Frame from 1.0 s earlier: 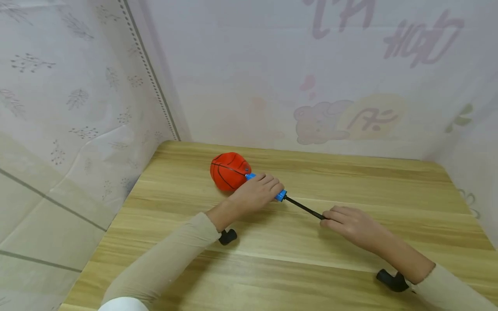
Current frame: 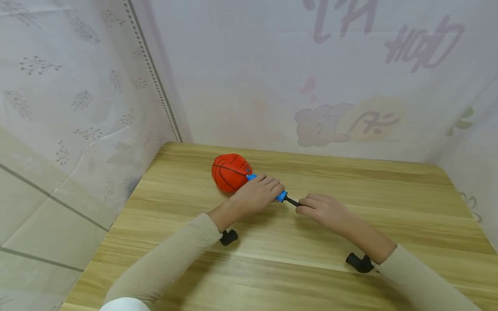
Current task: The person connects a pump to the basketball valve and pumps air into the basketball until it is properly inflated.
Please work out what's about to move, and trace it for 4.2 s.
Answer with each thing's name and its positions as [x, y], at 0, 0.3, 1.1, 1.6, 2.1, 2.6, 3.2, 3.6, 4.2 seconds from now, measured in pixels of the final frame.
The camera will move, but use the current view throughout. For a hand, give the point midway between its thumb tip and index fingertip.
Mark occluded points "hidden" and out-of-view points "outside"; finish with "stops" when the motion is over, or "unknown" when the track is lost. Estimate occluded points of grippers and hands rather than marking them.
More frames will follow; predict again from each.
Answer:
right hand: [295, 213] [315, 225] [289, 209] [298, 217] [316, 227] [291, 211] [299, 218] [313, 226] [287, 208]

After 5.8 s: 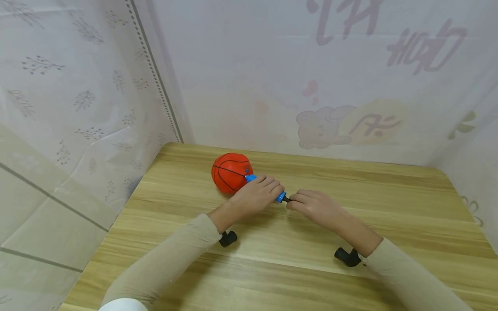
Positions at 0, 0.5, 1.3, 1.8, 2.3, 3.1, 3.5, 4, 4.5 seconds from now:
right hand: [286, 207] [305, 222] [288, 209] [291, 212] [315, 225] [291, 209] [317, 226] [302, 216] [291, 210]

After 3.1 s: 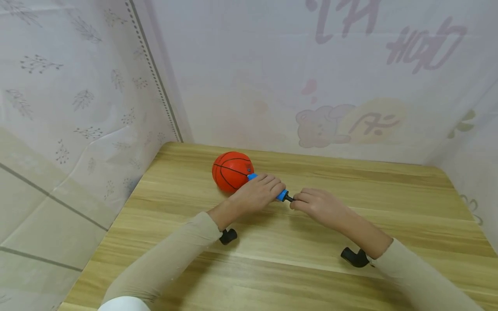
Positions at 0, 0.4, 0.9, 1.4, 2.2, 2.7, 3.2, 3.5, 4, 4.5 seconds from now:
right hand: [290, 208] [317, 226] [302, 216] [290, 209] [304, 215] [287, 205] [315, 221] [311, 216] [289, 202] [302, 213]

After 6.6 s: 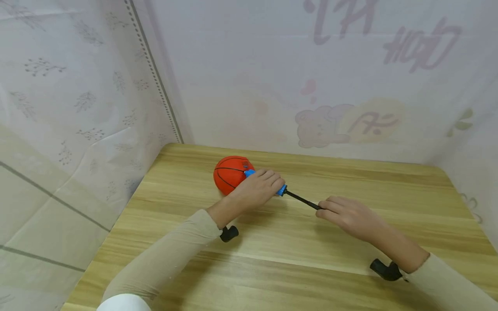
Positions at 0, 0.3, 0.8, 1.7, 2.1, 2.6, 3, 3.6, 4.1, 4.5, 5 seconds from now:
left hand: [273, 187] [275, 189] [277, 191] [275, 188] [276, 190] [272, 187] [275, 187] [277, 191] [274, 189] [278, 190] [281, 194]
right hand: [315, 216] [300, 209] [294, 205] [302, 208] [292, 203] [319, 218] [312, 212] [293, 204] [322, 219] [316, 216] [297, 207]

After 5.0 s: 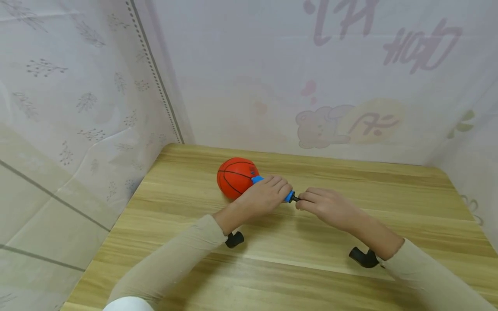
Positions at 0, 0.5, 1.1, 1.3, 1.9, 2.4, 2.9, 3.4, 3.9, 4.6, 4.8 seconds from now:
right hand: [297, 207] [322, 221] [313, 215] [301, 209] [310, 216] [324, 220] [296, 206] [315, 220] [321, 219] [298, 208] [313, 218]

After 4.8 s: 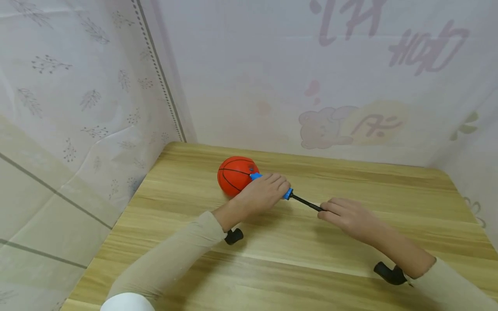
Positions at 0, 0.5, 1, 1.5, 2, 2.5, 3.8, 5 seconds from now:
right hand: [316, 218] [325, 220] [299, 206] [317, 214] [316, 211] [295, 201] [296, 202] [307, 206]

